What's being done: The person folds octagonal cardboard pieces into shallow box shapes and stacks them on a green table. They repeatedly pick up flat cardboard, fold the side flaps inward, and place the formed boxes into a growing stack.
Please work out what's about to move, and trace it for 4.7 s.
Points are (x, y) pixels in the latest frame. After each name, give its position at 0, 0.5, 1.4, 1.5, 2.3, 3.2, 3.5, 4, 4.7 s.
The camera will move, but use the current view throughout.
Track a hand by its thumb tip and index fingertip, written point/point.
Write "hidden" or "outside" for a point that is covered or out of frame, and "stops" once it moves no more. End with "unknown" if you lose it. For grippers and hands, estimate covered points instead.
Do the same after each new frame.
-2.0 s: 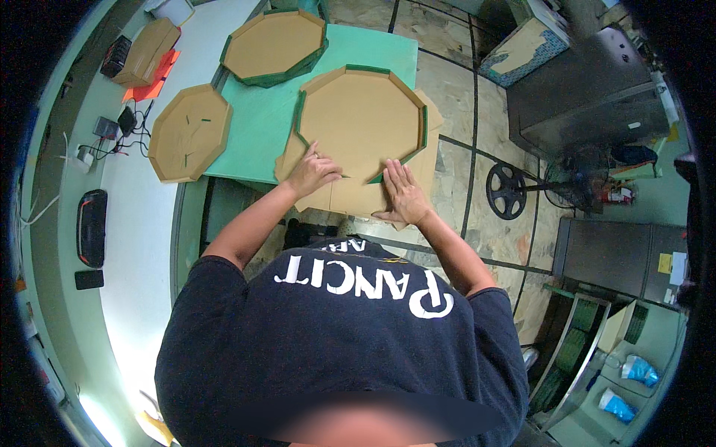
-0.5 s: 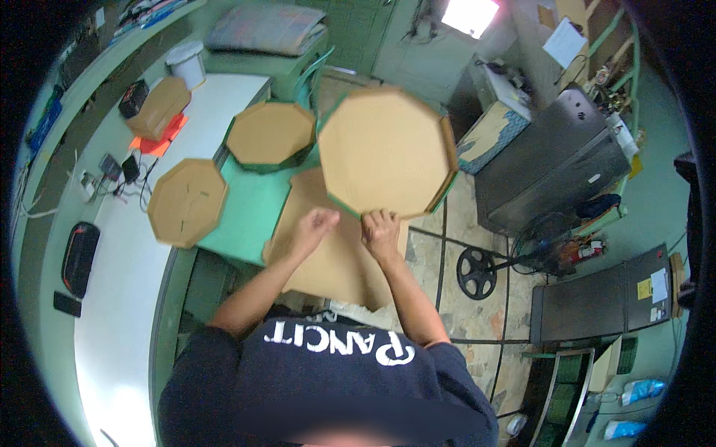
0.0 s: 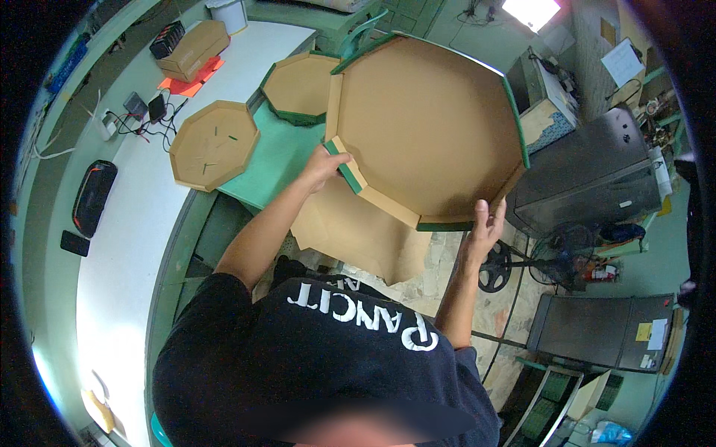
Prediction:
octagonal cardboard box with green rim: (423, 132) (409, 139) (298, 63) (296, 67) (308, 75) stops
octagonal cardboard box with green rim: (358, 232) (358, 232) (358, 232) (358, 232) (383, 196) (486, 163) (606, 157) (502, 133) (434, 179)
left hand: (347, 155)/(350, 154) (341, 166)/(339, 159) (246, 148)/(240, 141) (255, 150)/(250, 147) (321, 175)/(316, 172) (333, 138)/(340, 131) (376, 127)/(357, 110) (333, 90)/(292, 45) (347, 159)/(345, 151)
right hand: (482, 200)/(498, 185) (473, 205)/(462, 191) (361, 91)/(356, 94) (361, 95)/(359, 98) (421, 226)/(432, 223) (468, 202)/(468, 193) (481, 173)/(518, 178) (488, 184)/(489, 175) (454, 188)/(481, 171)

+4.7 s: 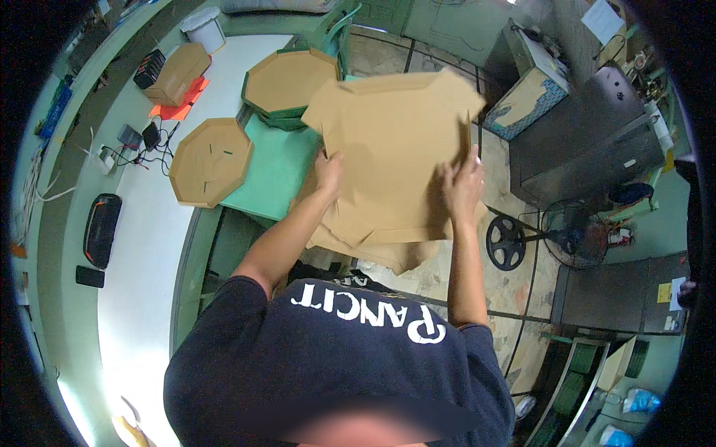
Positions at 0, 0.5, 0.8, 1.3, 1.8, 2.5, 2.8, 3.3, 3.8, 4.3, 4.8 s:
octagonal cardboard box with green rim: (394, 159) (376, 184) (373, 180) (372, 178) (372, 171) (388, 132) (413, 137) (413, 147) (399, 159) (380, 178) (378, 179)
left hand: (340, 155)/(337, 148) (333, 224)/(342, 213) (348, 220)/(345, 216) (347, 225)/(349, 217) (356, 219)/(356, 210) (365, 199)/(360, 198) (338, 173)/(338, 170) (340, 176)/(335, 168) (318, 167)/(327, 162) (302, 181)/(302, 169) (344, 223)/(344, 219)
right hand: (449, 169)/(473, 147) (405, 227)/(401, 218) (394, 222)/(391, 216) (382, 247)/(393, 215) (383, 226)/(382, 212) (373, 225)/(372, 206) (471, 191)/(502, 175) (464, 198)/(461, 202) (442, 200)/(440, 194) (414, 226)/(415, 224) (393, 223)/(392, 217)

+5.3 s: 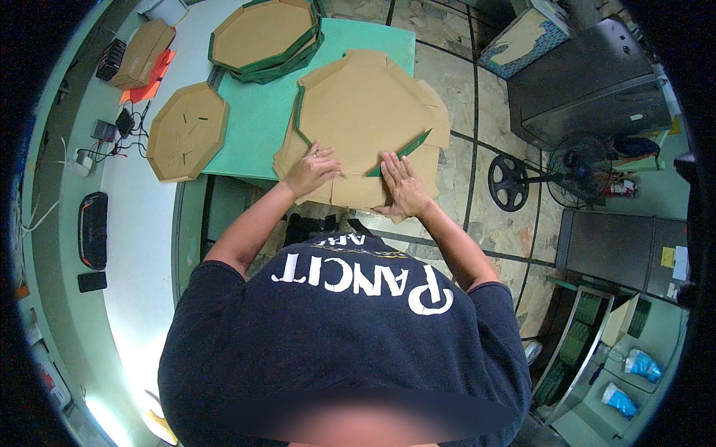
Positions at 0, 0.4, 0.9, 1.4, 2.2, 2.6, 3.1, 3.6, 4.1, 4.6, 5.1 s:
octagonal cardboard box with green rim: (365, 121) (366, 112) (369, 112) (380, 59) (391, 110) (355, 123) (361, 117) (368, 115) (367, 122) (367, 117) (366, 116)
left hand: (337, 174)/(337, 170) (340, 167)/(339, 156) (342, 175)/(343, 164) (338, 121)/(339, 123) (288, 100)/(310, 110) (238, 96)/(246, 114) (272, 98)/(287, 104) (210, 111)/(210, 113) (330, 160)/(330, 153) (335, 164)/(336, 158) (334, 182)/(336, 157)
right hand: (377, 204)/(386, 162) (379, 159)/(380, 155) (373, 178)/(374, 168) (365, 158)/(365, 136) (447, 149)/(450, 139) (407, 152)/(410, 149) (410, 153)/(410, 147) (402, 155)/(400, 153) (396, 168)/(393, 161) (372, 189)/(380, 155) (373, 179)/(381, 156)

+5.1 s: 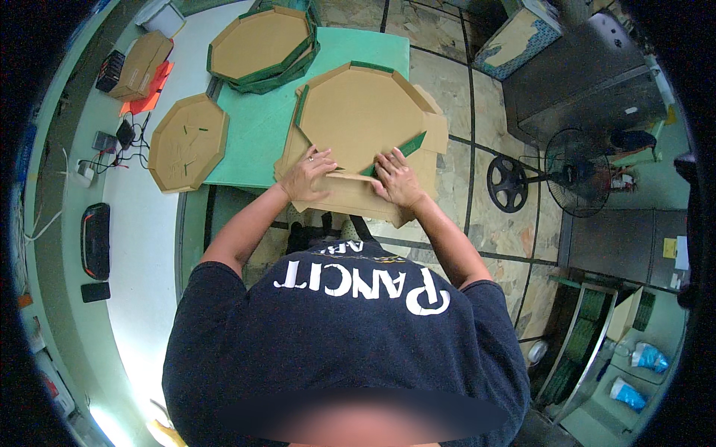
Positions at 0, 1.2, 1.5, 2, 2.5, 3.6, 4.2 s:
octagonal cardboard box with green rim: (362, 123) (398, 58) (382, 71) (397, 106) (354, 110) (358, 120) (357, 117)
left hand: (333, 189)/(334, 165) (349, 123)/(352, 129) (313, 115)/(315, 116) (324, 117)/(314, 105) (252, 126)/(252, 126) (340, 171)/(337, 168) (335, 171)/(334, 163)
right hand: (372, 185)/(378, 162) (372, 139)/(372, 132) (442, 130)/(489, 110) (455, 147)/(458, 135) (409, 146)/(406, 141) (382, 177)/(383, 162) (381, 171)/(388, 161)

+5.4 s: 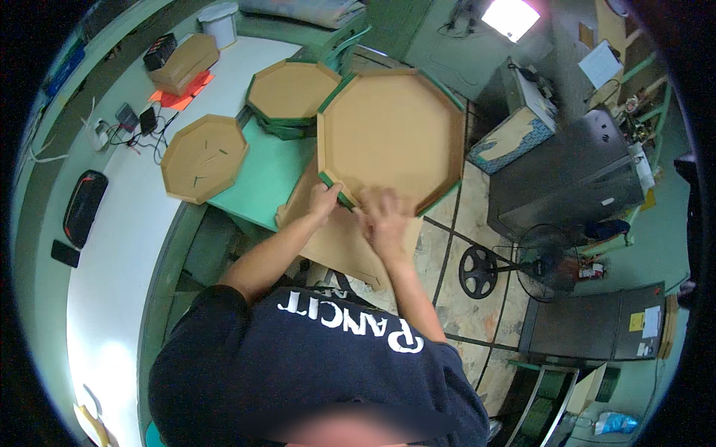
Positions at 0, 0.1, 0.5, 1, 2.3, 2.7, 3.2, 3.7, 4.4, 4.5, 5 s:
octagonal cardboard box with green rim: (390, 143) (391, 148) (398, 166) (384, 164) (291, 83) stops
octagonal cardboard box with green rim: (349, 237) (349, 237) (349, 237) (349, 237) (356, 208) (365, 207) (377, 193) (410, 162) (412, 148) (407, 147) (389, 165)
left hand: (341, 184)/(340, 190) (331, 177)/(331, 178) (330, 175)/(329, 168) (309, 160)/(313, 161) (312, 190)/(304, 177) (313, 179)/(309, 181) (318, 166)/(320, 160) (337, 149)/(335, 148) (355, 135)/(338, 106) (347, 130)/(328, 93) (317, 149)/(327, 148)
right hand: (367, 212)/(373, 194) (405, 205)/(435, 185) (450, 208)/(464, 195) (435, 199)/(440, 194) (413, 232)/(420, 231) (413, 228)/(420, 226) (422, 217)/(433, 212) (450, 198)/(462, 190) (444, 184)/(444, 174) (441, 187)/(440, 181) (458, 184)/(472, 175)

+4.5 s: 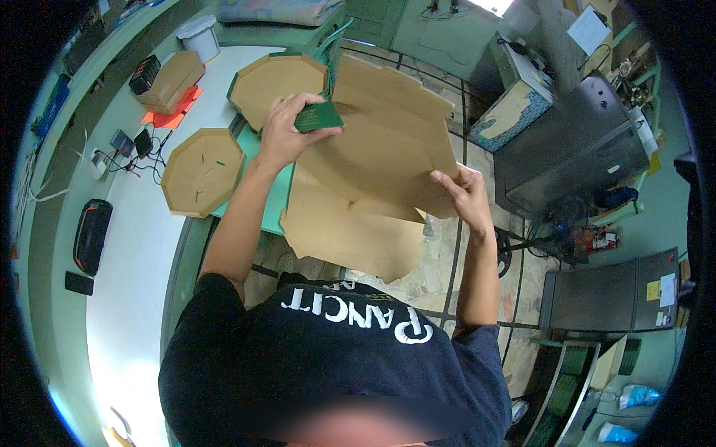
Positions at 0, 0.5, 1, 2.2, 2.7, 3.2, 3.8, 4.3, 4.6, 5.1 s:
octagonal cardboard box with green rim: (380, 140) (379, 158) (373, 189) (358, 196) (358, 182) (359, 183) (384, 143) (408, 148) (403, 158) (394, 174)
left hand: (333, 127)/(309, 93) (309, 149)/(320, 146) (326, 193)/(320, 188) (339, 233)/(338, 228) (340, 226)/(337, 220) (344, 235)/(344, 226) (357, 209)/(354, 210) (330, 189)/(330, 185) (330, 188)/(329, 183) (315, 172)/(324, 170)
right hand: (437, 173)/(435, 166) (456, 167)/(469, 156) (411, 175)/(434, 154) (370, 256)/(376, 227) (376, 222)/(382, 220) (371, 242)/(372, 230) (372, 229)/(371, 218) (463, 202)/(460, 194) (460, 204)/(457, 196) (438, 213)/(439, 209)

